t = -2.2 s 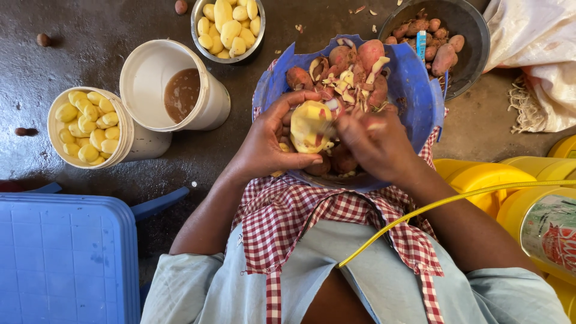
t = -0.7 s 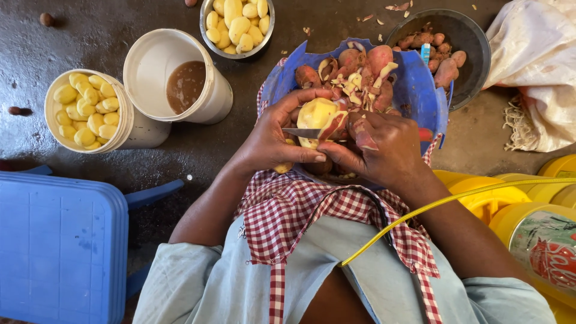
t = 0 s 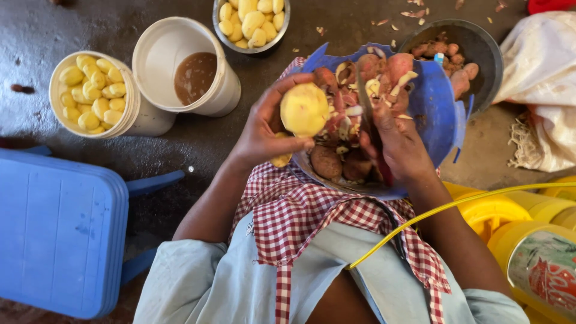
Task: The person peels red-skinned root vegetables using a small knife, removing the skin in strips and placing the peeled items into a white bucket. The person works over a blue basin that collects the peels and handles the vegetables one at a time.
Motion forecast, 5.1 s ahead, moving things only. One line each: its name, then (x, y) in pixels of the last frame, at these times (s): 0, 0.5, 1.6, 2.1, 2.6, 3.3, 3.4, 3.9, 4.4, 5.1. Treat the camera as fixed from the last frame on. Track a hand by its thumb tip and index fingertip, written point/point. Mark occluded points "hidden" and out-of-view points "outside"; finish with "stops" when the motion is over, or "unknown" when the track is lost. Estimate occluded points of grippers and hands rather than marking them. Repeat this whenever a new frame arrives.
small knife with red handle: (369, 117) (415, 127) hidden (441, 108) (427, 103) (392, 95) (387, 100) (383, 109) (379, 106) (355, 112)
large round peeled potato: (304, 110) (232, 67) hidden hidden hidden hidden hidden hidden hidden hidden
oval red-skinned potato: hidden hidden hidden hidden hidden (349, 110) (344, 113) (338, 118) stops
left hand: (311, 144)/(306, 77) (213, 49)/(220, 50) (349, 110)/(355, 90) (357, 182)/(364, 164) (331, 78)/(334, 71) (356, 125)/(358, 90) (354, 131)/(352, 102) (349, 140)/(339, 101) (347, 135)/(345, 98) (339, 136)/(344, 98)
right hand: (384, 108)/(365, 132) (423, 124)/(404, 151) (356, 134)/(364, 143) (430, 94)/(428, 107) (411, 100)/(409, 109) (389, 106)/(378, 118) (372, 123)/(370, 122) (367, 139)/(372, 122) (365, 129)/(369, 121) (346, 136)/(363, 128)

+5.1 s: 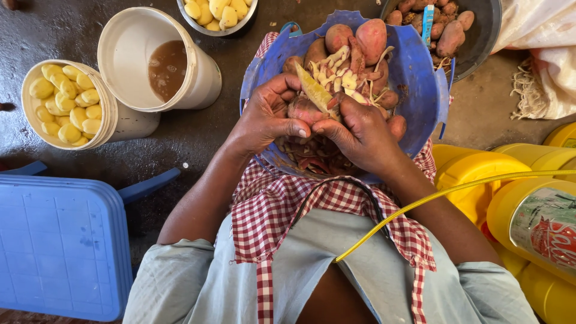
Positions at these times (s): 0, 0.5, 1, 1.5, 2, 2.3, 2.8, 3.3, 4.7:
small knife with red handle: (324, 101) (342, 86) (338, 92) (335, 95) (325, 111) (335, 97) (340, 97) (332, 110) (320, 114)
oval red-skinned potato: (307, 112) (318, 108) (320, 110) (319, 110) (320, 103) (318, 108) (317, 113) (315, 116) (310, 118)
left hand: (307, 130)/(309, 87) (306, 124)/(309, 86) (319, 132)/(309, 92) (317, 127)/(313, 82) (319, 134)/(319, 77) (315, 132)/(317, 83) (318, 135)/(319, 90) (321, 137)/(314, 90) (311, 152)/(310, 80)
right hand: (316, 128)/(335, 117) (340, 112)/(345, 116) (325, 124)/(347, 116) (337, 112)/(327, 124) (330, 126)/(337, 119) (330, 128)/(331, 121) (329, 144)/(345, 125) (325, 136)/(341, 129) (327, 134)/(336, 137)

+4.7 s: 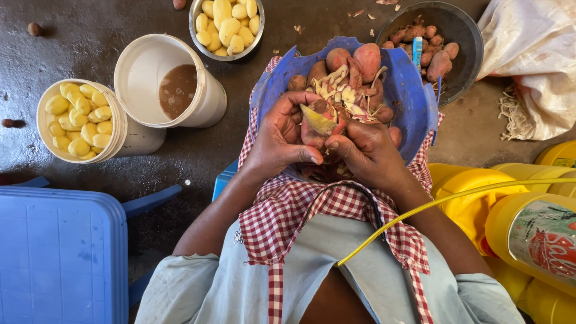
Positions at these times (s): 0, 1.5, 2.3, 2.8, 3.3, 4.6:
small knife with red handle: (324, 125) (334, 137) (319, 126) (315, 134) (328, 131) (313, 122)
oval red-skinned potato: (317, 128) (315, 158) (311, 141) (310, 126) (313, 157) (312, 117)
left hand: (318, 158)/(317, 94) (297, 178)/(324, 125) (306, 163)/(316, 103) (307, 159)/(306, 100) (291, 174)/(316, 123) (307, 147)/(303, 93)
right hand: (331, 143)/(339, 148) (330, 172)/(331, 150) (316, 157)/(337, 144) (330, 141)/(333, 146) (329, 162)/(330, 150) (319, 141)/(328, 139)

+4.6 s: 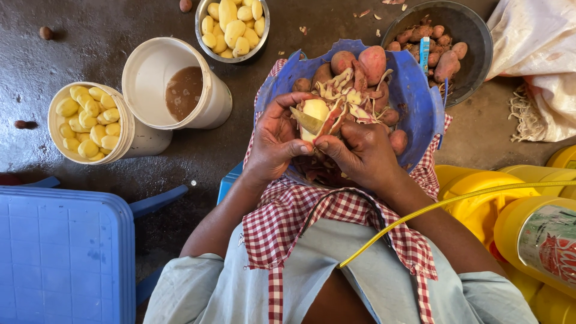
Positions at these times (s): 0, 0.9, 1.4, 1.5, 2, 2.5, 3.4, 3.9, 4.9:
small knife with red handle: (315, 125) (330, 121) (325, 117) (324, 115) (315, 127) (310, 131) (326, 124) (315, 125) (329, 126)
oval red-skinned potato: (314, 120) (310, 149) (310, 141) (310, 139) (310, 131) (310, 122) (310, 143) (308, 128) (312, 154)
left hand: (309, 150)/(305, 96) (285, 164)/(311, 122) (294, 163)/(307, 111) (295, 162)/(305, 109) (297, 154)/(305, 104) (300, 148)/(303, 101) (295, 169)/(306, 116) (301, 156)/(300, 103) (296, 176)/(311, 129)
right hand: (320, 143)/(330, 142) (334, 147)/(325, 145) (330, 142)/(335, 148) (330, 137)/(346, 146) (323, 141)/(337, 152) (316, 143)/(323, 139) (322, 156)/(329, 149) (312, 147)/(331, 145) (331, 155)/(325, 147)

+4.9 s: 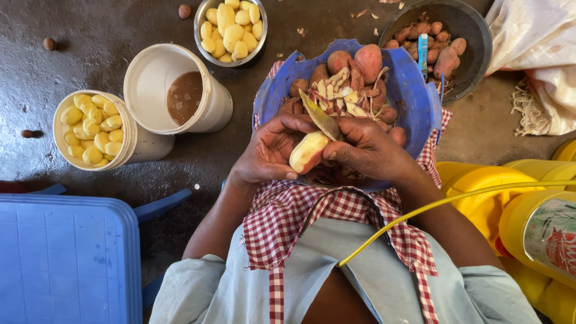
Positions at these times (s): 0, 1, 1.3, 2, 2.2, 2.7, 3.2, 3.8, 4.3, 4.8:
small knife with red handle: (326, 123) (317, 128) (314, 120) (304, 151) (306, 159) (313, 125) (313, 116) (302, 121) (323, 110) (320, 110)
oval red-skinned potato: (309, 152) (308, 148) (307, 138) (306, 133) (304, 135) (302, 153) (304, 139) (302, 123) (298, 136) (302, 136)
left hand: (293, 175)/(307, 126) (298, 171)/(299, 120) (304, 164)/(300, 112) (308, 162)/(297, 106) (308, 160)/(299, 107) (279, 174)/(301, 128) (294, 163)/(298, 111) (302, 150)/(294, 100) (280, 159)/(297, 108) (291, 163)/(300, 109)
right hand: (328, 152)/(323, 144) (320, 151)/(328, 152) (316, 149)/(332, 142) (316, 156)/(325, 157) (319, 150)/(330, 172) (325, 146)/(324, 157) (321, 137)/(326, 140) (307, 144)/(330, 146) (327, 131)/(330, 143) (322, 141)/(335, 142)

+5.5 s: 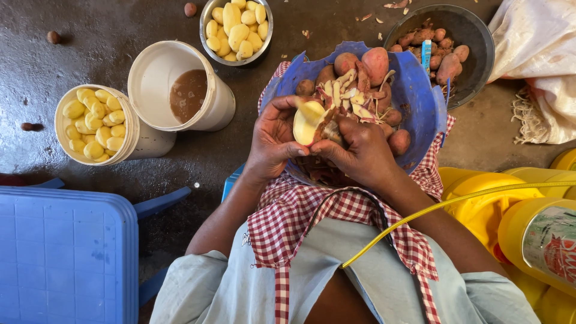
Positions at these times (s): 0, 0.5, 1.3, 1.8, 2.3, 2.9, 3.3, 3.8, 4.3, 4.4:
small knife with red handle: (319, 121) (308, 134) (329, 124) (315, 125) (384, 107) (380, 108) (357, 110) (345, 113) (340, 119) (337, 119)
oval red-skinned potato: (310, 123) (306, 118) (311, 140) (309, 125) (266, 116) (279, 125) (287, 131) (299, 140) stops
round brownish-red potato: (305, 88) (305, 88) (305, 88) (305, 88) (305, 88) (314, 103) (319, 111) (326, 123) (324, 131) (324, 131)
left hand: (305, 152)/(299, 100) (306, 147)/(295, 100) (298, 163)/(314, 110) (307, 154)/(300, 100) (290, 94)/(282, 88) (302, 97)/(303, 85) (303, 101)/(307, 75) (327, 137)/(327, 97) (322, 149)/(321, 107) (323, 150)/(320, 108)
right hand: (313, 149)/(331, 136) (311, 147)/(341, 145) (321, 154)/(325, 144) (317, 145)/(337, 144) (403, 89)/(375, 127) (396, 98)/(370, 129) (361, 119)/(348, 124) (333, 143)/(344, 122) (333, 153)/(346, 142) (332, 151)/(341, 142)

